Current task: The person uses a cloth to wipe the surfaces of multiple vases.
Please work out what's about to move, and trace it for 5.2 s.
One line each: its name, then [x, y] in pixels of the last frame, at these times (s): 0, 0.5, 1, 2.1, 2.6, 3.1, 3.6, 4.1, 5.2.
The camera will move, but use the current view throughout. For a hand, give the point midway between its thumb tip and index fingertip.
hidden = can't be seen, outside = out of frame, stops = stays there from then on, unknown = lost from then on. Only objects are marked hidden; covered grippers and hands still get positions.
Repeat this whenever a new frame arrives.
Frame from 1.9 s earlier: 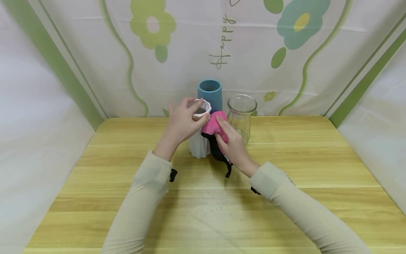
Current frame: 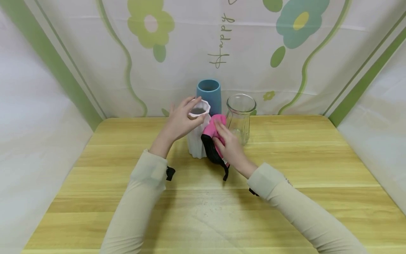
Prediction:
pink and black cloth: [214, 140] [214, 149] [213, 140] [214, 149] [214, 134] [214, 142] [214, 149] [213, 136] [213, 149]
right hand: [213, 129] [213, 141] [214, 128] [212, 140] [214, 122] [213, 131] [213, 140] [213, 124] [212, 138]

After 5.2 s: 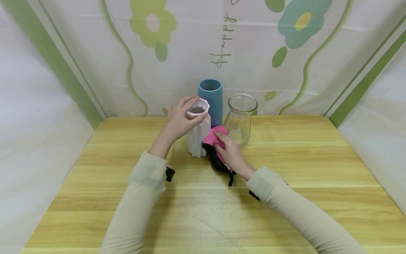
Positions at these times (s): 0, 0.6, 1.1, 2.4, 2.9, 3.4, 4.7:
pink and black cloth: [214, 148] [213, 135] [213, 140] [214, 138] [213, 142] [214, 148] [217, 148]
right hand: [214, 137] [214, 123] [213, 131] [215, 127] [213, 132] [213, 139] [217, 139]

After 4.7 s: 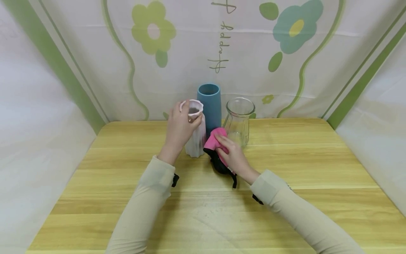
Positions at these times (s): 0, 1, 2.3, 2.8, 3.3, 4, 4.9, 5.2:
white ribbed vase: [196, 133] [190, 126] [181, 121] [181, 120] [178, 116] stops
pink and black cloth: [216, 150] [219, 151] [220, 151] [220, 151] [224, 151] stops
left hand: [194, 108] [184, 102] [172, 95] [174, 94] [181, 88] [210, 90] stops
right hand: [216, 142] [219, 143] [219, 143] [220, 143] [225, 140] [227, 142] stops

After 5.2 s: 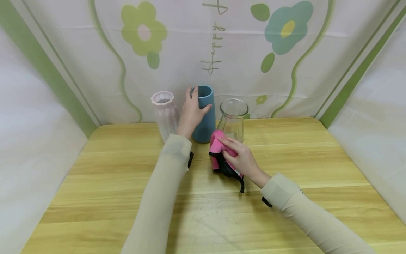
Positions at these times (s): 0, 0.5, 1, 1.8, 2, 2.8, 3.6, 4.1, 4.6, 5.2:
blue vase: [204, 117] [204, 118] [204, 118] [201, 126] [200, 128] [197, 138] [192, 137] [194, 136] stops
pink and black cloth: [221, 154] [222, 154] [222, 155] [224, 153] [223, 150] [220, 140] [208, 138] [210, 144] [213, 157] [213, 160]
left hand: [203, 94] [203, 95] [203, 95] [203, 101] [203, 105] [199, 114] [196, 108] unknown
right hand: [222, 146] [222, 146] [222, 146] [225, 142] [225, 139] [222, 126] [209, 126] [211, 134] [212, 146] [212, 147]

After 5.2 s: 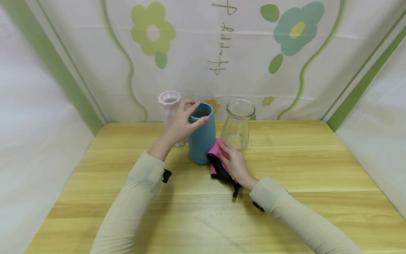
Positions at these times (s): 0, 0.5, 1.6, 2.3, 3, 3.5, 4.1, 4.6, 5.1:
pink and black cloth: [218, 161] [217, 151] [218, 151] [218, 157] [218, 135] [218, 150] [218, 157] [217, 146] [215, 140]
right hand: [217, 148] [215, 139] [217, 137] [217, 141] [218, 119] [217, 134] [216, 144] [216, 131] [214, 123]

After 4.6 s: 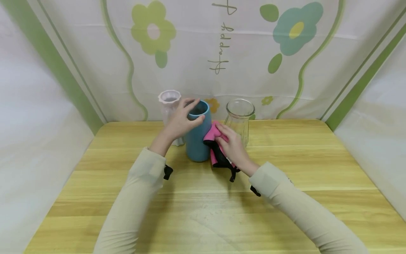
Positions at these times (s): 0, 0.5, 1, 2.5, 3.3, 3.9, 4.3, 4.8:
pink and black cloth: [216, 145] [215, 139] [216, 155] [216, 156] [215, 131] [216, 149] [217, 155] [217, 139]
right hand: [215, 130] [214, 122] [215, 141] [215, 143] [216, 116] [215, 134] [216, 140] [218, 123]

